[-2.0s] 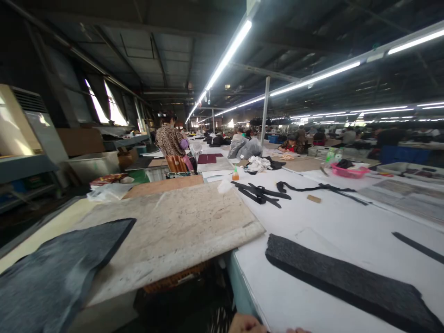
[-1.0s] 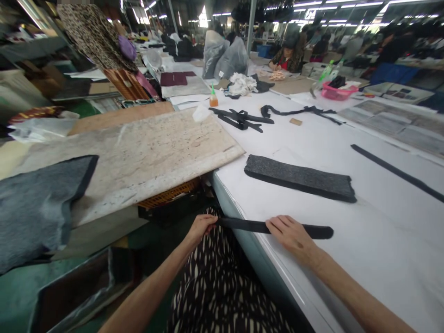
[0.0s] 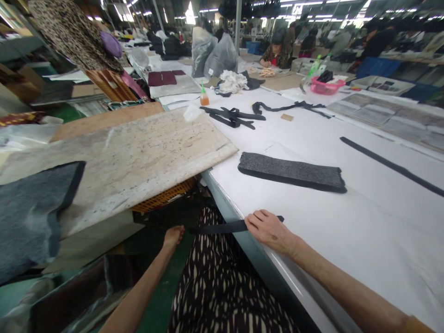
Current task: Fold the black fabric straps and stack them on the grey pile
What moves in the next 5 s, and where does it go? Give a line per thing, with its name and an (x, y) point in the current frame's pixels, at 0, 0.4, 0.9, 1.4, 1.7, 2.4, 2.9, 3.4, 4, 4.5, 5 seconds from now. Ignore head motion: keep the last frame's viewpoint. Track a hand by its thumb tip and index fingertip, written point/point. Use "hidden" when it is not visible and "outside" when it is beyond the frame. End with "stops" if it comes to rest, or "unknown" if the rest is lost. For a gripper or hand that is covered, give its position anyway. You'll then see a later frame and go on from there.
black fabric strap: (232, 227) (237, 226) (232, 228) (225, 233) (234, 233) (304, 215) hidden hidden hidden hidden hidden
left hand: (190, 221)/(188, 229) (243, 222)/(241, 229) (237, 224)/(236, 229) (225, 229)/(220, 237) (234, 230)/(230, 239) unknown
right hand: (252, 225)/(250, 226) (251, 225)/(249, 225) (263, 223)/(257, 220) (275, 221)/(267, 220) (281, 211)/(268, 207) (345, 219)/(346, 222) unknown

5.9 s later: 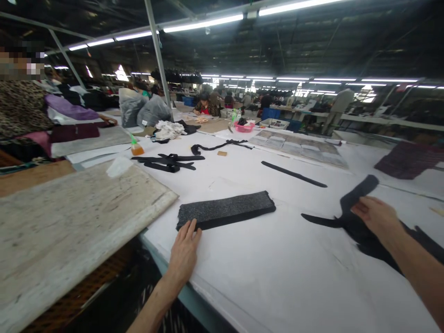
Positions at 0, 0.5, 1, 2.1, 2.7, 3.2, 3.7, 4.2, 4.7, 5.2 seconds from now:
black fabric strap: (254, 235) (270, 240) (252, 251) (245, 252) (247, 249) (246, 253) (230, 260) (223, 260) (219, 270) (198, 289)
left hand: (186, 243)/(200, 230) (219, 236)/(224, 247) (205, 261)/(210, 251) (196, 279)/(203, 274) (196, 280)/(206, 271) (180, 285)/(196, 272) (166, 273)/(172, 272) (177, 280)/(177, 292) (165, 293)/(163, 307) (144, 316)/(142, 329)

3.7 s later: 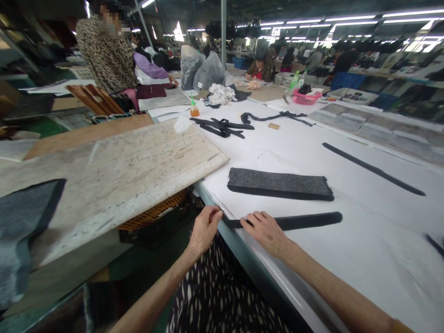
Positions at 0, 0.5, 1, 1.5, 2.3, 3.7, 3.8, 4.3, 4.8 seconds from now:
black fabric strap: (283, 223) (275, 220) (268, 227) (245, 234) (235, 235) (221, 241) (221, 241) (223, 242) (219, 245)
left hand: (219, 212)/(222, 214) (226, 220)/(225, 228) (216, 226)/(213, 234) (198, 233)/(196, 240) (236, 230)/(231, 240) (214, 238)/(210, 248) (215, 238)/(210, 248) (213, 242)/(207, 252) (212, 242)/(207, 254)
right hand: (251, 225)/(244, 222) (246, 226)/(240, 223) (264, 228)/(255, 226) (264, 231)/(256, 230) (245, 234)/(245, 236) (254, 232)/(252, 234) (256, 233)/(253, 234) (269, 229)/(261, 229) (273, 220)/(264, 220)

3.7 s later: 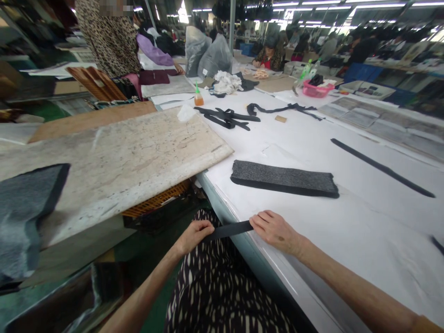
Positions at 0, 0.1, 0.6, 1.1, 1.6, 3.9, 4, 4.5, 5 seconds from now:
black fabric strap: (222, 231) (222, 231) (224, 233) (220, 235) (241, 227) hidden hidden hidden hidden
left hand: (216, 228)/(211, 237) (216, 228)/(211, 237) (214, 232)/(208, 241) (213, 232)/(208, 243) (237, 224)/(233, 235) (252, 214)/(252, 213) (250, 212)/(254, 215) (240, 201)/(244, 203) (240, 200)/(249, 196)
right hand: (256, 225)/(253, 226) (257, 226)/(254, 226) (270, 222)/(262, 222) (276, 213)/(266, 213) (252, 224)/(259, 233) outside/(442, 242) (362, 215)/(354, 211) (255, 187)/(251, 189) (254, 183)/(252, 188)

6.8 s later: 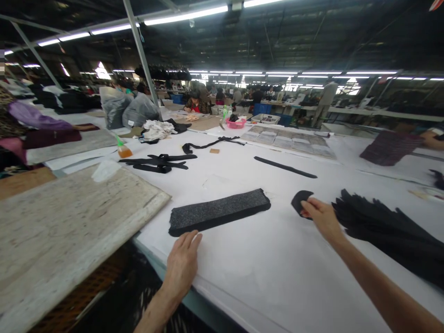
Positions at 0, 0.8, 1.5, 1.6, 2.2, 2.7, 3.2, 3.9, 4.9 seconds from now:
black fabric strap: (302, 203) (246, 240) (245, 248) (245, 248) (245, 247) (244, 248) (238, 253) (227, 255) (196, 288)
left hand: (193, 246)/(204, 237) (205, 259)/(207, 251) (191, 263)/(198, 265) (191, 265)/(198, 267) (188, 281)/(198, 274) (176, 287)/(193, 268) (167, 273)/(177, 267) (173, 278)/(172, 294) (138, 323)/outside
right hand: (293, 206)/(296, 213) (231, 262)/(222, 258) (213, 256)/(210, 260) (213, 258)/(210, 261) (215, 262)/(211, 263) (215, 263)/(204, 263) (212, 266)/(201, 265) (201, 272)/(197, 273) (212, 278)/(206, 279)

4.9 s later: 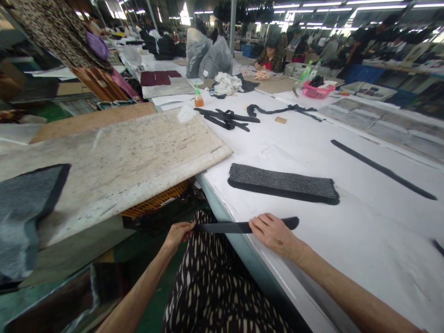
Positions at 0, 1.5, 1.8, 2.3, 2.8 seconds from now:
black fabric strap: (244, 228) (236, 230) (227, 232) (225, 234) (217, 236)
left hand: (197, 224)/(192, 231) (235, 223)/(231, 232) (224, 225)/(218, 234) (218, 227)/(211, 237) (211, 229)/(201, 240)
right hand: (257, 228)/(250, 226) (269, 224)/(260, 222) (254, 228)/(250, 227) (271, 225)/(266, 225) (276, 223)/(269, 223)

